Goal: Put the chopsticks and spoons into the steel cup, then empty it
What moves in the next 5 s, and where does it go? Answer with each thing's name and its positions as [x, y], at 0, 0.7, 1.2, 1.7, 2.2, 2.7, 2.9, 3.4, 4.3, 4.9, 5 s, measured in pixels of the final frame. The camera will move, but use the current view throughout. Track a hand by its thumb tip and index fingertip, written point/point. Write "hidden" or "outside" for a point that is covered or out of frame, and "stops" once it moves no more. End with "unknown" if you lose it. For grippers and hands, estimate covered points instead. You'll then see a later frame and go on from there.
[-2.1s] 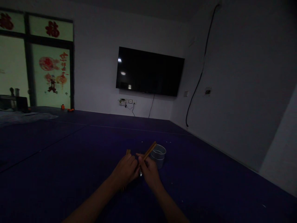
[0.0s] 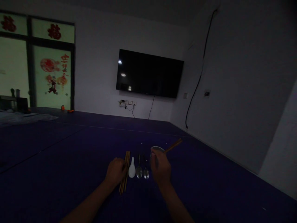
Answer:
pair of wooden chopsticks: [124, 172] [124, 172] [123, 171] [120, 170] [121, 170] [120, 171] [120, 171] [120, 171] [127, 161] [159, 154] [175, 154]
left hand: [126, 165]/[124, 169] [125, 165]/[123, 170] [126, 167]/[121, 171] [123, 166]/[119, 168] [124, 167]/[120, 170] [122, 167]/[120, 170] [122, 168]/[120, 170] [123, 168]/[120, 170] [127, 163]/[125, 167] [132, 164]/[130, 166] [130, 161]/[129, 164]
right hand: [153, 156]/[150, 150] [133, 177]/[129, 171] [133, 178]/[128, 170] [133, 177]/[129, 169] [133, 175]/[129, 168] [133, 175]/[129, 168] [133, 175]/[129, 169] [133, 175]/[129, 169] [133, 166]/[131, 162] [156, 155]/[153, 154] [169, 153]/[165, 150]

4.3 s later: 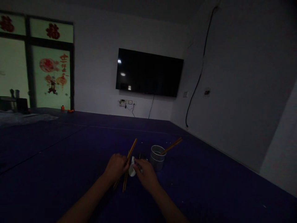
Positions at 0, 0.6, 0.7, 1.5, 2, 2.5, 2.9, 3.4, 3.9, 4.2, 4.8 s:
pair of wooden chopsticks: [127, 160] [159, 154] [174, 153] [169, 148] [168, 147] [167, 145] [164, 143] stops
left hand: [128, 163]/[125, 166] [132, 163]/[130, 165] [130, 160]/[129, 164] [129, 159]/[128, 164] [128, 159]/[127, 164] [128, 158]/[127, 163] [128, 160]/[127, 165] [127, 163]/[123, 168] [127, 167]/[123, 171] stops
right hand: [134, 165]/[131, 161] [156, 154]/[153, 154] [168, 152]/[165, 150] [165, 149]/[165, 154] [167, 148]/[166, 153] [167, 148]/[171, 147] [170, 149]/[174, 146] [172, 148]/[178, 144] [135, 166]/[133, 167] [136, 165]/[134, 166] [134, 176]/[129, 171]

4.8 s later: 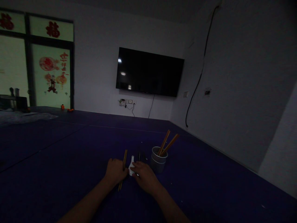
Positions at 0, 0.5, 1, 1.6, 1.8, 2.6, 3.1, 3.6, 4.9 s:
pair of wooden chopsticks: [123, 170] [123, 170] [123, 169] [138, 156] [143, 157] [180, 148] [171, 147] [172, 149] [174, 146]
left hand: [127, 168]/[122, 171] [126, 168]/[122, 170] [125, 168]/[122, 170] [133, 164]/[131, 167] [135, 167]/[134, 170] [133, 164]/[134, 153] [132, 163]/[133, 154] [133, 166]/[134, 161] [134, 174]/[135, 165]
right hand: [134, 176]/[128, 170] [133, 176]/[128, 171] [134, 175]/[129, 170] [140, 158]/[136, 157] [141, 156]/[138, 160] [178, 147]/[173, 149] [165, 149]/[166, 153] [167, 148]/[177, 147] [140, 169]/[137, 171]

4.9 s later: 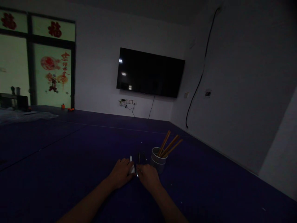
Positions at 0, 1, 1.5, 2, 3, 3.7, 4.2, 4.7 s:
white ceramic spoon: [132, 165] [170, 151] [165, 153] [164, 154] [165, 154] [164, 157] stops
left hand: [134, 174]/[135, 166] [138, 174]/[143, 161] [136, 173]/[141, 165] [136, 175]/[139, 172] [136, 178]/[138, 175] [132, 168]/[130, 171] stops
right hand: [139, 169]/[136, 171] [174, 150]/[169, 152] [166, 149]/[165, 153] [162, 153]/[160, 155] [164, 152]/[164, 151] [138, 172]/[140, 171] [137, 171]/[141, 175] [138, 169]/[141, 174]

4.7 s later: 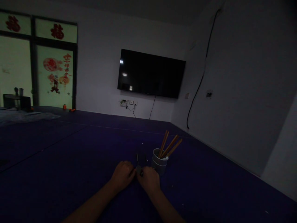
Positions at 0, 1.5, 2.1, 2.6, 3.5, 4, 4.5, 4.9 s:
metal spoon: [138, 165] [140, 162] [170, 151] [166, 154] hidden hidden hidden hidden
metal spoon: [146, 170] [146, 170] [146, 170] [146, 170] [146, 170] [145, 166] [144, 162] [131, 157]
left hand: [135, 170]/[132, 174] [134, 165]/[136, 167] [133, 165]/[136, 161] [133, 165]/[135, 165] [134, 166]/[135, 167] [134, 166]/[135, 168] [133, 166]/[134, 168] [133, 164]/[136, 160]
right hand: [139, 170]/[142, 175] [139, 161]/[136, 160] [174, 151]/[172, 153] [169, 152]/[167, 153] [141, 171]/[144, 173] unknown

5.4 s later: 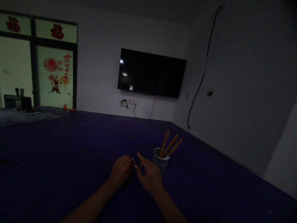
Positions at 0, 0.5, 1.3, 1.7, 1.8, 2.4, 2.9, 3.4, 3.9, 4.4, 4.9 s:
metal spoon: [133, 161] [150, 161] [169, 152] [168, 152] [167, 153] [166, 154] [165, 155] [167, 155] [166, 151] [162, 150] [163, 155]
left hand: [132, 163]/[134, 163] [135, 164]/[139, 157] [134, 166]/[139, 157] [135, 167]/[139, 158] [135, 167]/[139, 158] [134, 168]/[139, 158] [134, 168]/[139, 159] [134, 168]/[139, 160] [131, 166]/[135, 159] [134, 166]/[135, 158] [135, 167]/[133, 152]
right hand: [136, 166]/[136, 155] [150, 160]/[145, 163] [166, 151]/[164, 152] [167, 151]/[165, 154] [166, 151]/[165, 156] [165, 151]/[165, 155] [160, 151]/[165, 149] [165, 150]/[166, 150] [168, 141]/[165, 142] [163, 147]/[162, 151] [171, 163]/[181, 160]

